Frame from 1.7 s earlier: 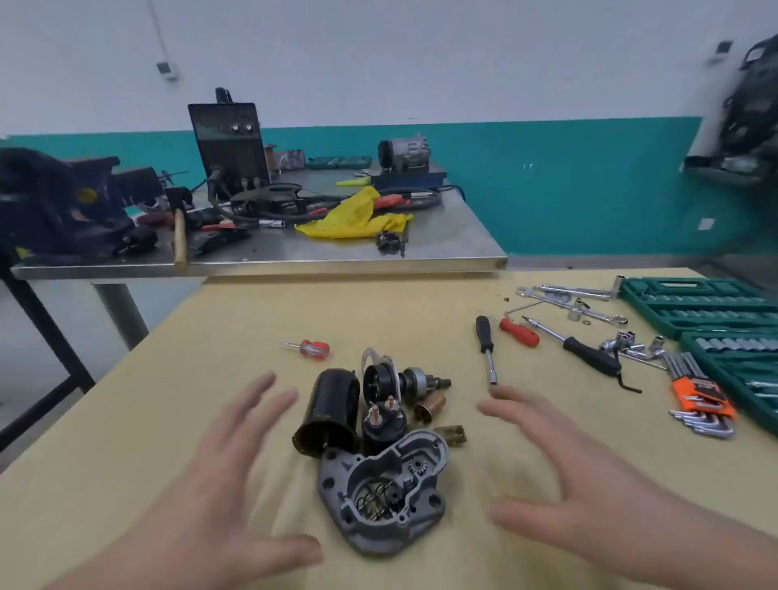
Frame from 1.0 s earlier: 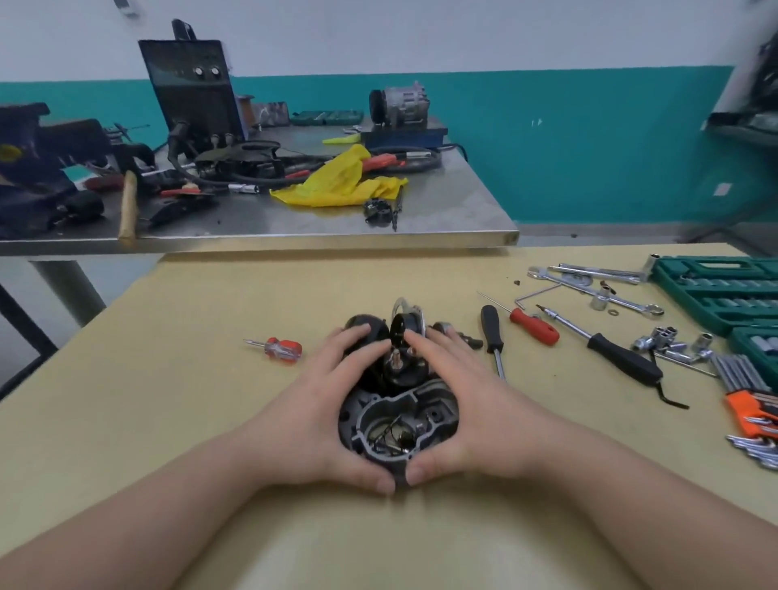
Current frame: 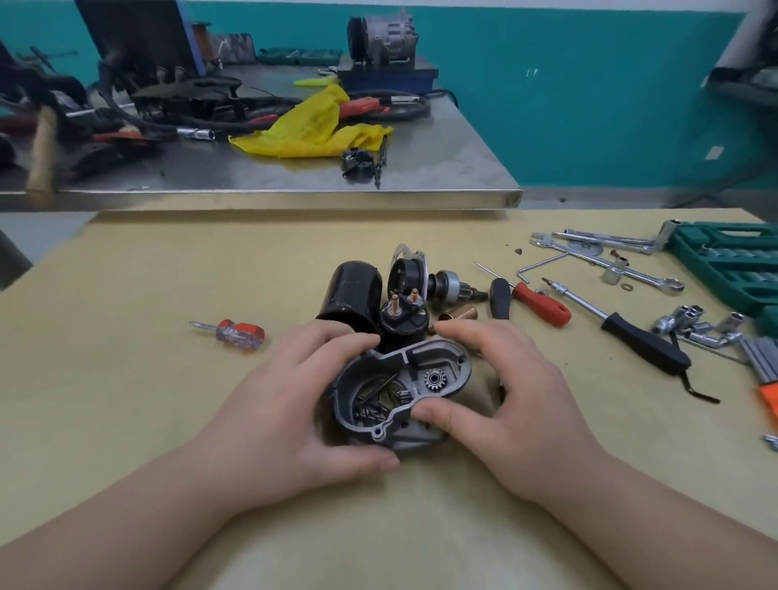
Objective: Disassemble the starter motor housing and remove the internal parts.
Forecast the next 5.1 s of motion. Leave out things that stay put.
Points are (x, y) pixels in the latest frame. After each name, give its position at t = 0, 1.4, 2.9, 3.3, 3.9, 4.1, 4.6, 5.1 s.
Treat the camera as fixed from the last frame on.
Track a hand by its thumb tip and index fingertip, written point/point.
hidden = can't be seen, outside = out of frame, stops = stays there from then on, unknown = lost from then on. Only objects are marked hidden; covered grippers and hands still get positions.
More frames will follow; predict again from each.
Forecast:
gray cast metal housing: (399, 389) (361, 355) (180, 337) (82, 281) (253, 232) (283, 246) (297, 264) (286, 292)
coil spring: (382, 397) (395, 407) hidden (393, 403) stops
left hand: (397, 469)/(384, 344) (371, 439)/(353, 335) (151, 309)/(245, 302) (111, 279)/(124, 258) (272, 256)/(260, 222) (286, 268)/(277, 237) (304, 303)/(283, 250) (301, 262)/(310, 239)
right hand: (418, 408)/(430, 331) (406, 418)/(401, 368) (272, 344)/(296, 290) (375, 309)/(362, 284) (481, 319)/(469, 310) (481, 314)/(470, 305) (487, 310)/(475, 302) (564, 278)/(552, 273)

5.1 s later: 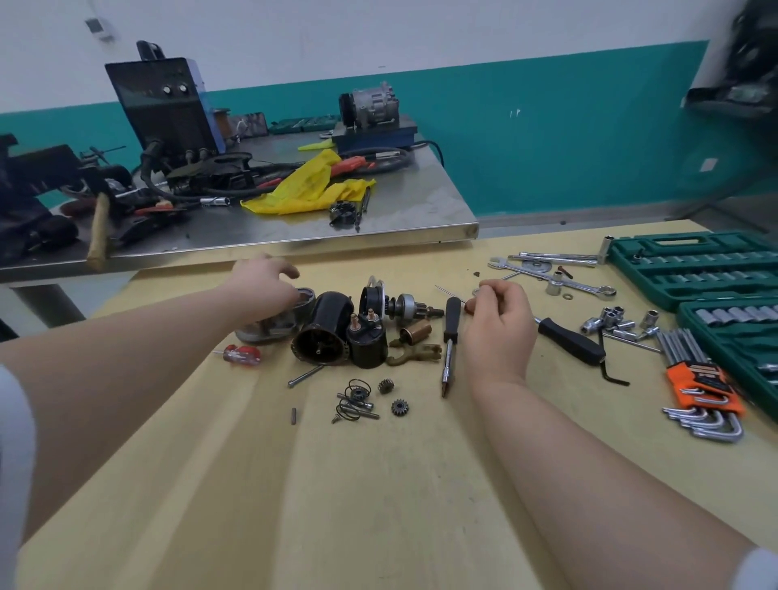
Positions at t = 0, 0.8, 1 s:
left hand: (288, 296)/(297, 278) (375, 288)/(369, 303) (380, 271)/(368, 291)
right hand: (488, 292)/(476, 288) (476, 297)/(471, 287) (474, 300)/(468, 288)

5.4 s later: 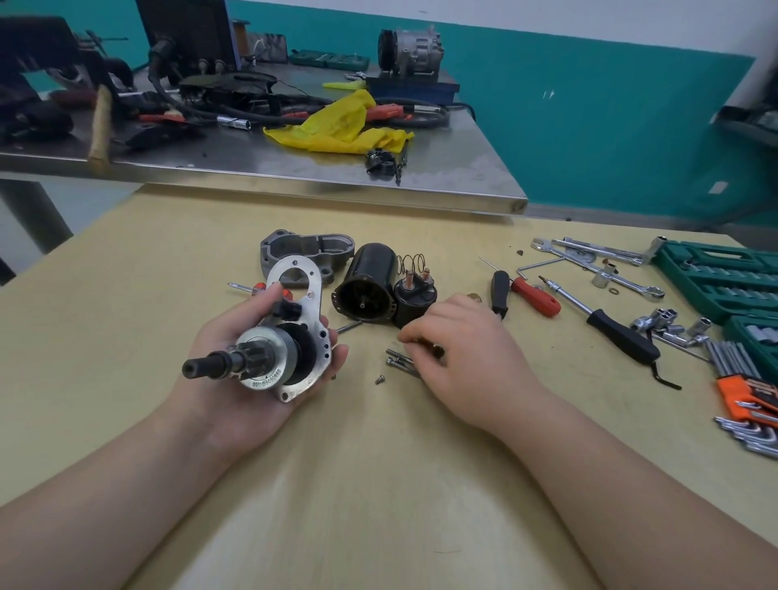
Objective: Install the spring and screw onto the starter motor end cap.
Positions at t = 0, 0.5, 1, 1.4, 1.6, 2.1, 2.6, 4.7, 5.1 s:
pinion drive shaft with end plate: hidden hidden hidden hidden (315, 361) (315, 363) (323, 366) (326, 373) (356, 408)
small screw: hidden hidden hidden hidden hidden (404, 302) hidden (358, 316) hidden
right hand: (412, 340)/(404, 339) (404, 351)/(386, 348) (399, 355)/(390, 353) (408, 332)/(400, 320) (402, 319)/(401, 300) (407, 330)/(390, 296) (397, 330)/(389, 306) (382, 334)/(375, 342) (377, 334)/(370, 348)

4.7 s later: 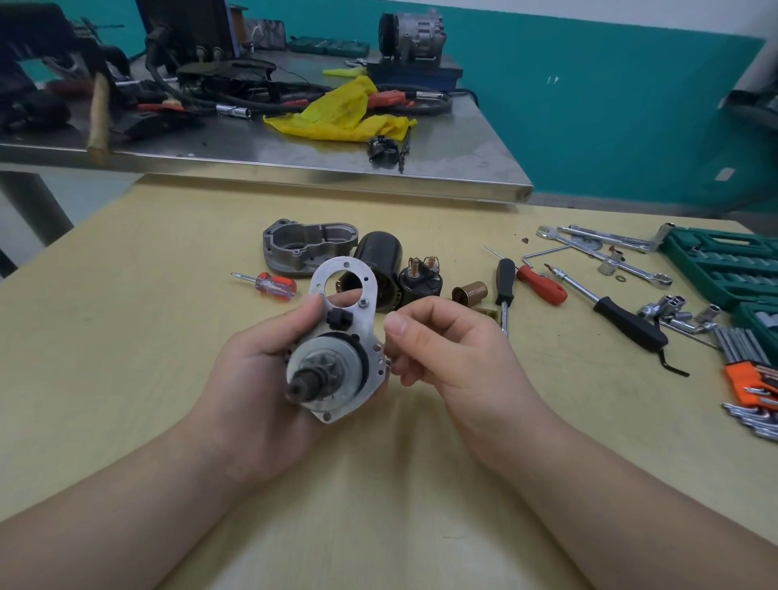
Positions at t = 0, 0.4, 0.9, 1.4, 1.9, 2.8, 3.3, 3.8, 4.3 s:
pinion drive shaft with end plate: (332, 361) (364, 396) (382, 389) (403, 363) (434, 355) (433, 376) (426, 380) (416, 411) (413, 410)
black cylindrical solenoid: (419, 281) (419, 281) (419, 281) (419, 281) (463, 281) (391, 274) (325, 307) (340, 308) (356, 318)
left hand: (320, 297)/(359, 302) (346, 333)/(380, 316) (357, 355)/(372, 315) (380, 222)/(389, 230) (420, 308)/(445, 262) (332, 278)/(359, 253) (292, 267)/(331, 271) (349, 351)/(328, 253) (335, 320)/(345, 282)
right hand: (389, 321)/(382, 329) (384, 321)/(377, 336) (393, 310)/(359, 336) (427, 273)/(349, 309) (458, 262)/(373, 299) (446, 291)/(362, 313) (433, 303)/(353, 323) (395, 319)/(333, 360) (399, 318)/(331, 346)

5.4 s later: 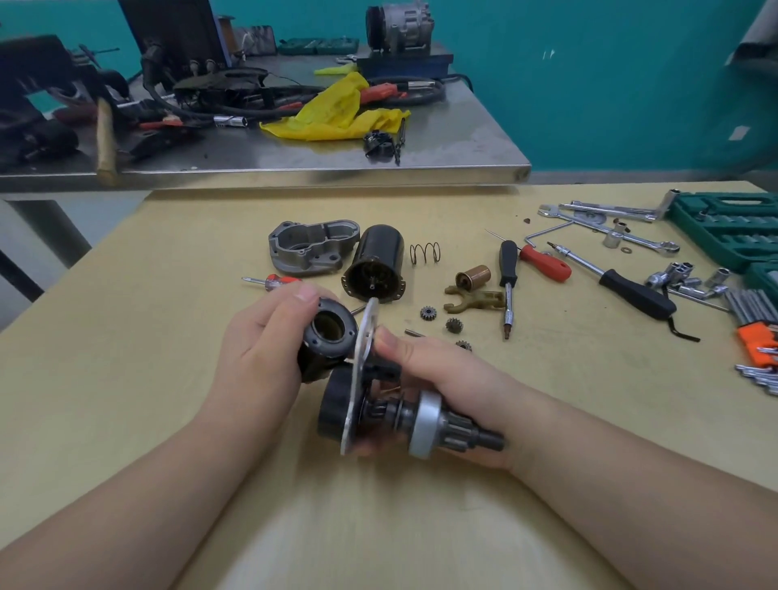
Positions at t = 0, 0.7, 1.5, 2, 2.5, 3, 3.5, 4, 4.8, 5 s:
pinion drive shaft with end plate: (395, 414) (386, 431) (392, 431) (376, 437) (385, 422) (378, 416) (380, 429) (381, 433) (380, 420) (385, 418)
black cylindrical solenoid: (326, 337) (310, 351) (322, 369) (321, 376) (322, 370) (316, 362) (318, 368) stops
left hand: (308, 290)/(341, 318) (294, 279)/(343, 316) (329, 310)/(350, 345) (334, 358)/(346, 359) (332, 336)/(350, 344) (325, 318)/(340, 336) (334, 325)/(353, 347) (335, 308)/(352, 347) (330, 326)/(345, 343) (334, 324)/(347, 343)
right hand: (364, 330)/(328, 366) (350, 348)/(337, 400) (352, 353)/(357, 404) (337, 360)/(336, 399) (351, 341)/(357, 398) (345, 346)/(354, 396) (341, 355)/(349, 394) (349, 350)/(335, 389) (355, 366)/(357, 396) (359, 363)/(355, 392)

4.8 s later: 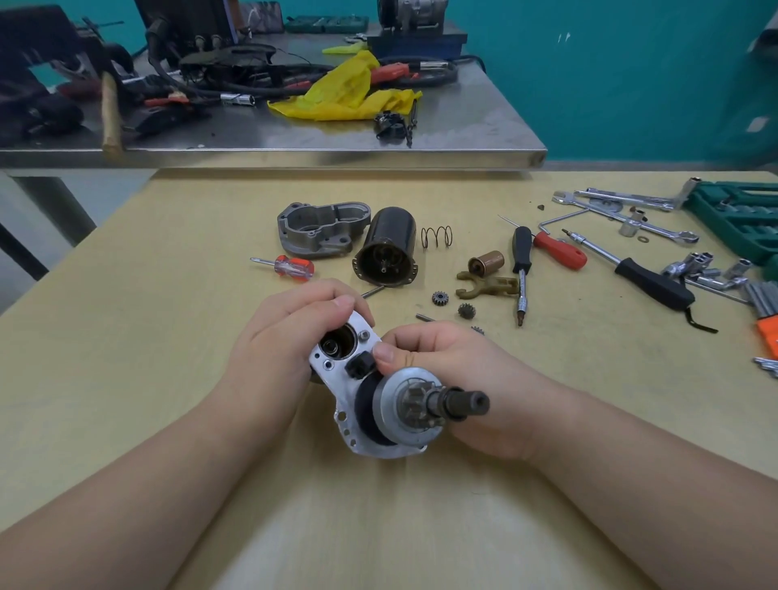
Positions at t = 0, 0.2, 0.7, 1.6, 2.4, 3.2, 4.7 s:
pinion drive shaft with end plate: (394, 403) (399, 401) (400, 402) (404, 409) (406, 394) (406, 391) (413, 395)
black cylindrical solenoid: (332, 348) (334, 348) (339, 348) (351, 353) (355, 343) (356, 342) (353, 353)
small screw: (363, 336) (364, 334) (368, 336) (377, 344) (378, 336) (379, 335) (385, 337)
long red-handled screwdriver: (559, 249) (559, 249) (559, 249) (559, 249) (556, 242) (560, 245) (493, 259)
left hand: (344, 307)/(358, 325) (349, 305)/(360, 325) (349, 305)/(364, 329) (364, 311)/(376, 339) (368, 306)/(379, 329) (366, 306)/(377, 323) (375, 311)/(388, 310)
right hand: (371, 348)/(372, 378) (374, 345)/(370, 373) (362, 331)/(355, 375) (388, 330)/(393, 350) (566, 245)/(566, 228) (564, 251)/(564, 237) (513, 240)/(503, 193)

